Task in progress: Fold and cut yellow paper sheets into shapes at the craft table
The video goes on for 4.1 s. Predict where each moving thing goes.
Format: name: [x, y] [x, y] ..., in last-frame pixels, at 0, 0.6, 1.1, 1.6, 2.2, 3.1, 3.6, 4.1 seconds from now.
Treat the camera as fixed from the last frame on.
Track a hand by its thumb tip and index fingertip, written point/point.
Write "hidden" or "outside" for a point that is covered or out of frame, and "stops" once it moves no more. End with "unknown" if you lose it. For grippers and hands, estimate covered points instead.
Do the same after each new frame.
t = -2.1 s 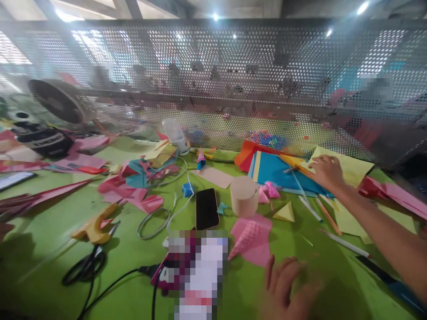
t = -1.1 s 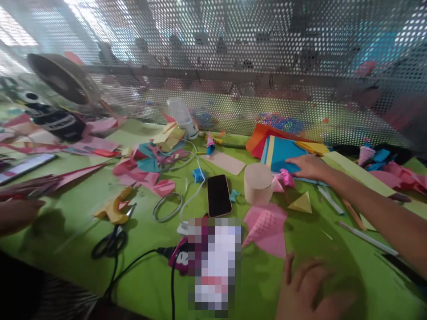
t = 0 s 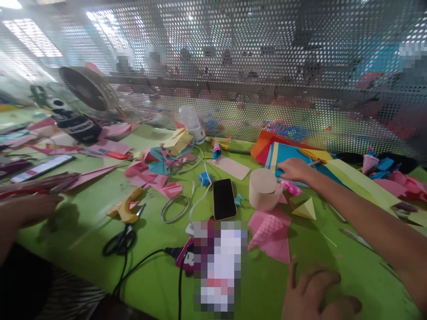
yellow paper sheet: [274, 156] [274, 156] [274, 156] [274, 156] [277, 156] [293, 154] [325, 207] outside
left hand: [349, 308]/[354, 299] [341, 303]/[348, 296] [351, 314]/[346, 293] [335, 295]/[343, 293] [342, 305]/[344, 293] [347, 310]/[339, 287] [319, 287]/[295, 241] outside/[293, 304]
right hand: [282, 174]/[281, 171] [281, 174]/[281, 173] [282, 170]/[280, 172] [285, 171]/[279, 170] [277, 171]/[277, 172] [294, 122]/[294, 125] unknown

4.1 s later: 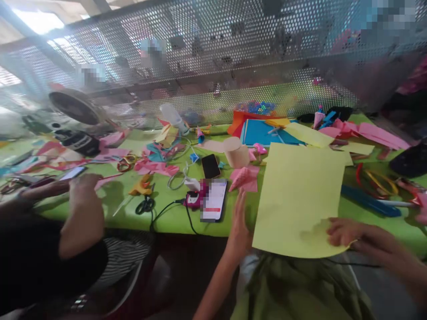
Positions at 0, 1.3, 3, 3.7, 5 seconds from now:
yellow paper sheet: [299, 201] [307, 214] [307, 211] stops
left hand: [262, 222]/[243, 194] [273, 215]/[272, 197] [279, 214]/[278, 200] [278, 214]/[278, 201] [301, 233]/[302, 213]
right hand: [350, 245]/[342, 246] [343, 224]/[336, 214] unknown

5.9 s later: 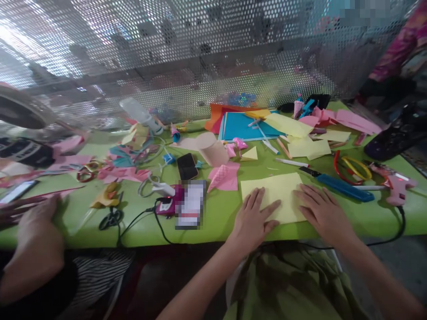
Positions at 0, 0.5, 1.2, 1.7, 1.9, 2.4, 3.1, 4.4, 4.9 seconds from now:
blue utility knife: [340, 186] [340, 186] [340, 186] [340, 186] [340, 186] [340, 186] [340, 186] [365, 214] [362, 236]
left hand: [278, 222]/[279, 201] [278, 224]/[281, 203] [277, 224]/[281, 203] [278, 223]/[281, 202] [279, 224]/[281, 202] [278, 223]/[281, 203] [240, 227]/[245, 207] [296, 212]/[295, 191] [306, 213]/[303, 190]
right hand: [302, 207]/[295, 194] [305, 210]/[299, 197] [304, 211]/[299, 197] [306, 209]/[300, 194] [304, 220]/[298, 198] [299, 248]/[291, 225] [313, 245]/[310, 224] [369, 221]/[357, 196] [371, 246]/[356, 220]

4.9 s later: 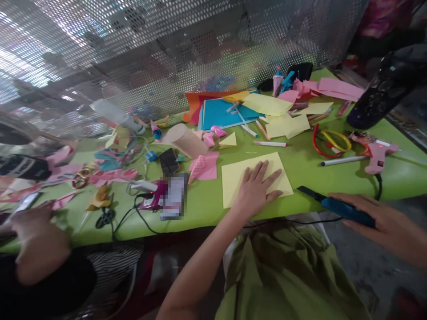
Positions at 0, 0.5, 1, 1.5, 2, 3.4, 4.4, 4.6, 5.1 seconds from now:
blue utility knife: [340, 208] [335, 208] [335, 207] [332, 207] [319, 212] [293, 215] [258, 218] [253, 220] [309, 166]
right hand: [343, 217]/[332, 194] [340, 215]/[326, 194] [337, 215]/[322, 193] [336, 215]/[320, 194] [321, 218]/[307, 198] [294, 222]/[284, 201] [257, 226]/[251, 205] [252, 229]/[246, 208] [308, 176]/[305, 157]

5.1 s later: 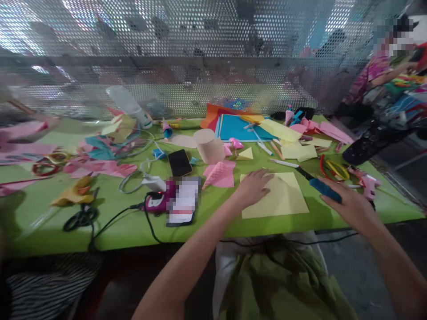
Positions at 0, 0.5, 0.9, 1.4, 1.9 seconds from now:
yellow paper sheet: [274, 195] [272, 197] [271, 158] [268, 148] [267, 150]
left hand: [268, 190]/[273, 176] [269, 192]/[264, 181] [266, 157]/[260, 154] [254, 135]/[252, 133] [262, 147]/[250, 141]
right hand: [322, 195]/[318, 180] [319, 187]/[318, 176] [320, 188]/[318, 177] stops

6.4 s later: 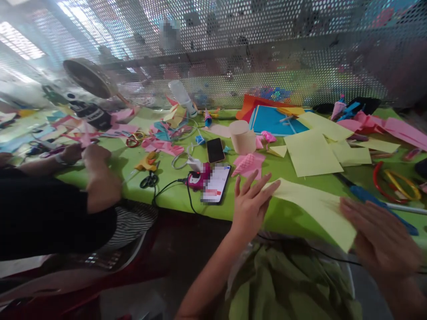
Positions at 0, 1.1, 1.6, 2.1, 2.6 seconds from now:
yellow paper sheet: [315, 208] [298, 195] stops
left hand: [267, 196]/[279, 184] [291, 204]/[291, 210] [287, 196]/[286, 201] stops
right hand: [349, 228]/[343, 210] [345, 219]/[341, 206] [346, 219]/[345, 208] [346, 224]/[338, 210] [343, 223]/[336, 209]

